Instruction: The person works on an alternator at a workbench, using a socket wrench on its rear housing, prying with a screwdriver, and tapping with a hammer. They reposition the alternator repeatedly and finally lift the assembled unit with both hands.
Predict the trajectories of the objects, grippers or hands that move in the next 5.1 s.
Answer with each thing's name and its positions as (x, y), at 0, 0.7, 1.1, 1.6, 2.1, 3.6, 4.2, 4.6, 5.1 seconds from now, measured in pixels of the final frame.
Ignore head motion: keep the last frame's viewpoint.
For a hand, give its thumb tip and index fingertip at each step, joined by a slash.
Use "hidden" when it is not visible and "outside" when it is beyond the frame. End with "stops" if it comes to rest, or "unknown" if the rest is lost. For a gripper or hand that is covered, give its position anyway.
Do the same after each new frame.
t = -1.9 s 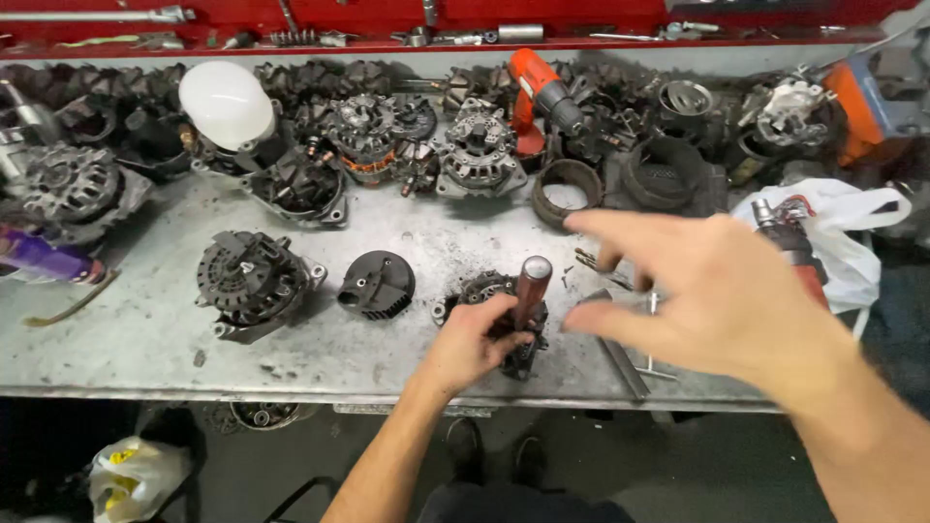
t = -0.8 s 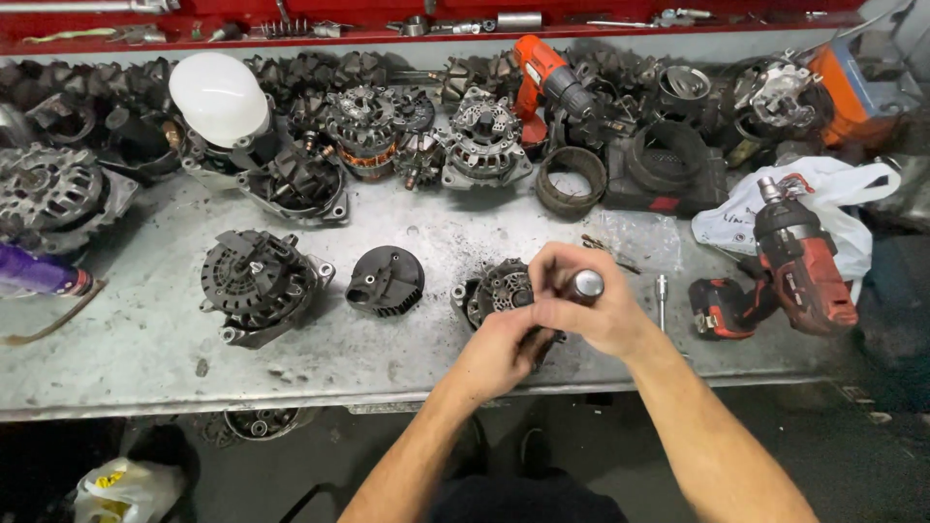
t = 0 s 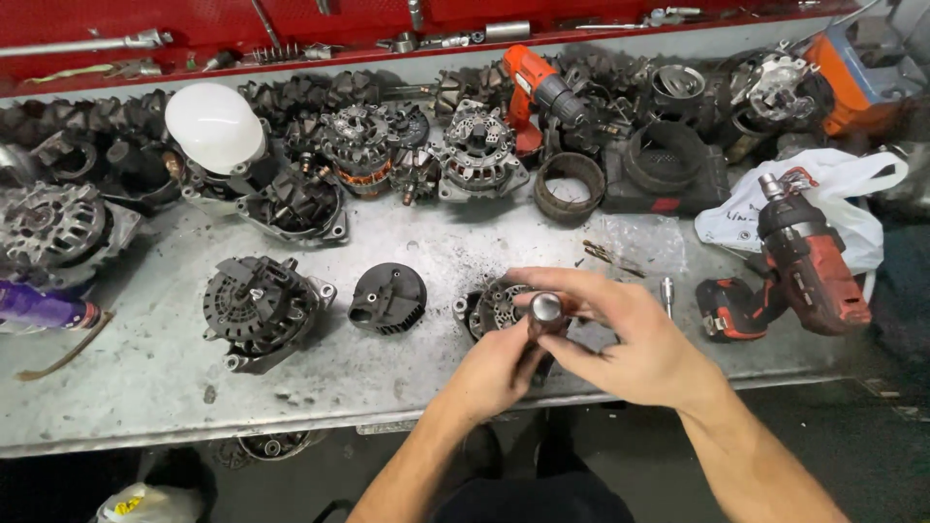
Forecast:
red-handled screwdriver: (541, 325) (564, 321) (583, 312) (636, 299) (615, 335) (596, 344) (613, 360) (611, 371) (608, 373)
left hand: (552, 350)/(544, 349) (546, 351)/(552, 352) (562, 371)/(541, 330) (533, 363)/(529, 352) (514, 365)/(511, 347) (541, 372)/(521, 354) (527, 368)/(511, 352) (523, 357)/(517, 350) (522, 362)/(515, 358)
right hand: (543, 334)/(525, 269) (530, 325)/(553, 254) (552, 297)/(588, 239) (616, 277)/(650, 247) (594, 345)/(593, 306) (583, 345)/(586, 331) (594, 366)/(596, 351) (595, 377)/(594, 366) (591, 379)/(592, 363)

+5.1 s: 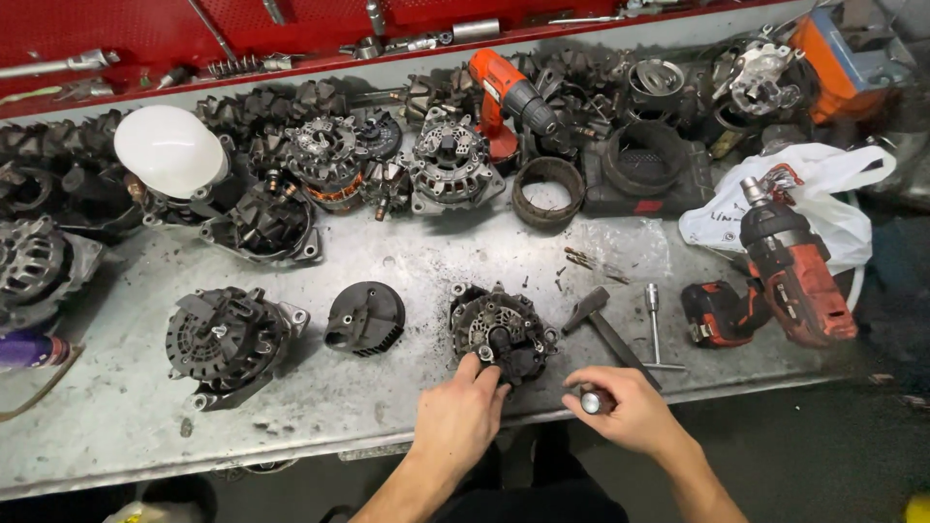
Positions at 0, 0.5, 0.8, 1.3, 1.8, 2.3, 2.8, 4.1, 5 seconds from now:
red-handled screwdriver: (589, 398) (535, 378) (537, 376) (543, 361) (576, 351) (628, 301) (648, 279) (542, 311) (533, 340)
black voltage regulator: (516, 362) (497, 373) (501, 371) (506, 369) (506, 369) (507, 361) (511, 358) (503, 361) (503, 364)
left hand: (499, 389)/(491, 386) (487, 417)/(469, 347) (495, 414)/(473, 356) (507, 408)/(478, 357) (508, 411)/(481, 352) (529, 396)/(503, 321) (514, 384)/(508, 328) (511, 401)/(491, 327) (514, 406)/(490, 332)
right hand: (571, 404)/(572, 387) (538, 377)/(524, 346) (548, 374)/(526, 343) (551, 365)/(529, 340) (561, 380)/(556, 327) (758, 293)/(677, 334) (750, 281)/(679, 321) (536, 391)/(503, 303) (516, 385)/(511, 332)

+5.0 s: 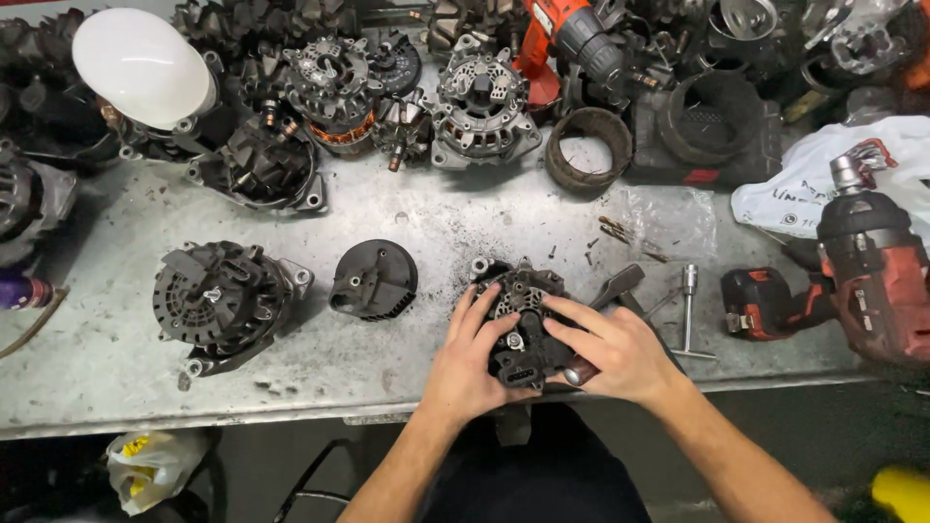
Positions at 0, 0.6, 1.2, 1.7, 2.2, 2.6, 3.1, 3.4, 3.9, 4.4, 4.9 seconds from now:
grey alternator with exposed rear housing: (522, 315) (521, 320) (527, 325) (535, 333) (534, 329) (535, 327) (534, 324) (534, 310) (537, 330) (503, 321) (503, 321)
red-handled screwdriver: (593, 363) (593, 366) (706, 329) (659, 297) (654, 291) stops
black voltage regulator: (532, 356) (528, 358) (541, 358) (559, 344) (563, 330) (558, 317) (559, 315) (771, 290) (667, 345) (569, 352) (552, 346)
left hand: (537, 396)/(517, 316) (495, 376)/(518, 317) (515, 392)/(513, 320) (551, 401)/(525, 290) (558, 394)/(526, 288) (558, 387)/(523, 287) (557, 393)/(525, 289) (545, 377)/(526, 269) (569, 410)/(520, 290) (579, 396)/(547, 302) (562, 392)/(551, 306)
right hand: (543, 376)/(543, 320) (542, 375)/(553, 343) (685, 337)/(687, 292) (663, 334)/(645, 302) (550, 341)/(584, 314) (563, 323)/(589, 311) (572, 322)/(585, 308) (793, 301)/(836, 265) (677, 357)/(687, 321) (603, 356)/(600, 327) (583, 353)/(572, 324)

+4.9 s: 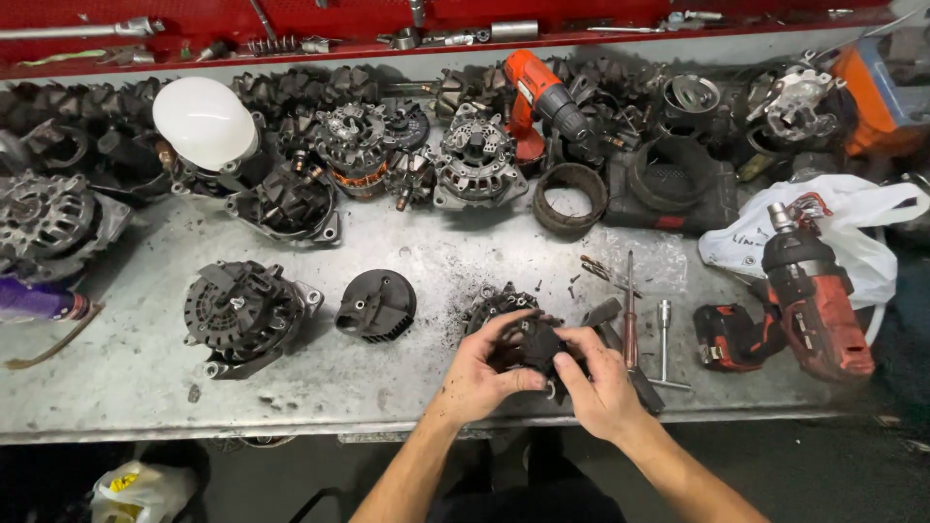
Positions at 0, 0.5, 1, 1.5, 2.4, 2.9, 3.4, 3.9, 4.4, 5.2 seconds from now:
grey alternator with exposed rear housing: (500, 312) (500, 312) (500, 312) (500, 312) (510, 331) (513, 339) (514, 341) (521, 340) (522, 343) (509, 355)
black voltage regulator: (533, 346) (484, 350) (354, 398) (291, 374) (301, 373) stops
left hand: (543, 389)/(534, 315) (471, 373)/(463, 358) (333, 420)/(327, 411) (277, 392)/(273, 389) (452, 366)/(436, 336) (459, 357)/(443, 321) (460, 359)/(448, 331) (463, 368)/(455, 340) (443, 353)/(432, 322) (511, 411)/(463, 312)
right hand: (564, 361)/(554, 336) (506, 360)/(506, 342) (518, 367)/(510, 348) (614, 339)/(599, 333) (624, 375)/(635, 361) (619, 372)/(630, 364) (622, 378)/(637, 370) (626, 366)/(639, 356) (608, 338)/(590, 347) (603, 305)/(558, 324)

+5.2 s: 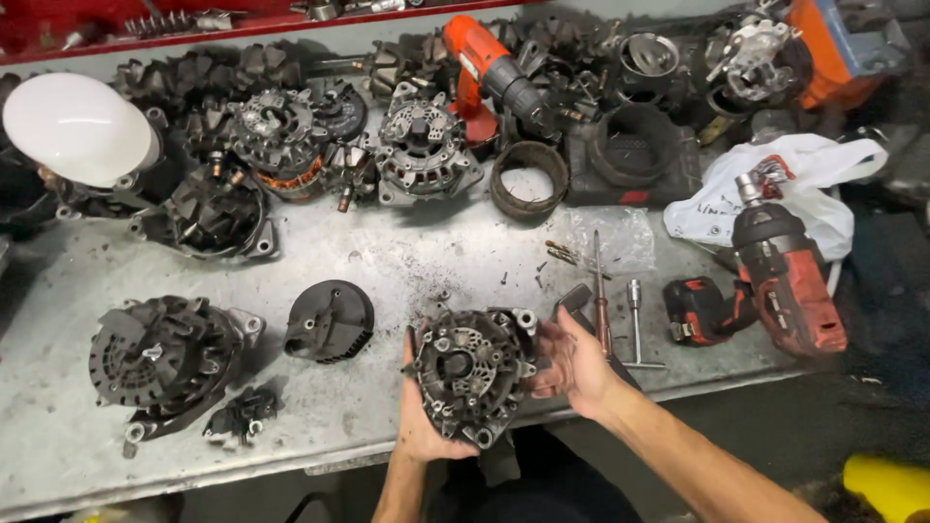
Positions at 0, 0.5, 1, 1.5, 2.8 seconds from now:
grey alternator with exposed rear housing: (469, 372) (431, 366) (410, 374) (399, 395) (490, 368)
right hand: (566, 309)/(521, 327) (513, 426)/(525, 378) (481, 434)/(484, 412) (526, 398)/(525, 443) (530, 323)/(508, 329)

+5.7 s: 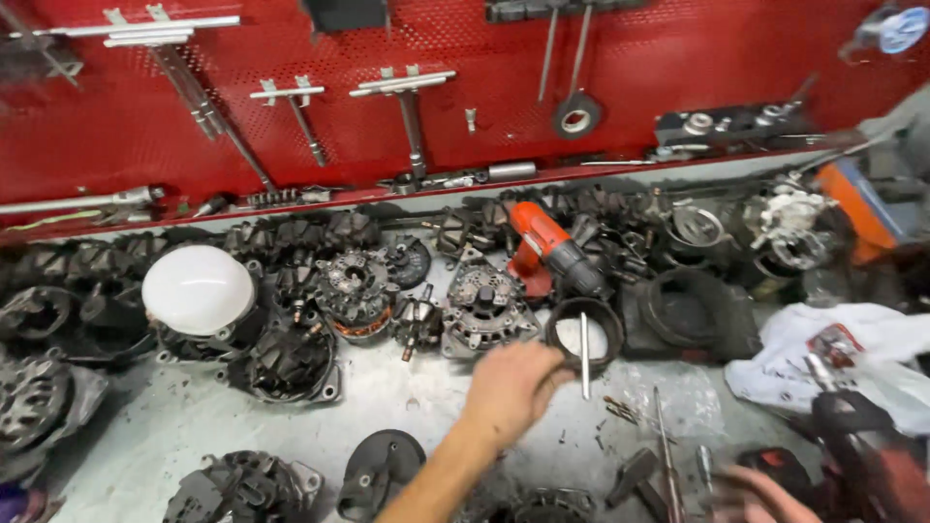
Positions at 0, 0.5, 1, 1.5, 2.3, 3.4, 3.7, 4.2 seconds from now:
grey alternator with exposed rear housing: (541, 507) (541, 507) (534, 496) (520, 445) (530, 445) (530, 455) (527, 459) (519, 470)
steel T-handle socket wrench: (581, 357) (563, 464) (603, 509) (578, 418) (573, 424) (585, 447) (578, 459) hidden
left hand: (568, 375)/(560, 364) (478, 490)/(444, 456) (507, 465)/(491, 455) (485, 418)/(482, 410) outside/(496, 442) outside/(508, 436) outside/(512, 434) (459, 521)/(532, 442)
right hand: (750, 506)/(727, 472) (599, 443)/(590, 464) (622, 468)/(663, 510) (576, 381)/(602, 394) (552, 419)/(581, 432) (574, 481)/(595, 469) (588, 500)/(601, 487) outside

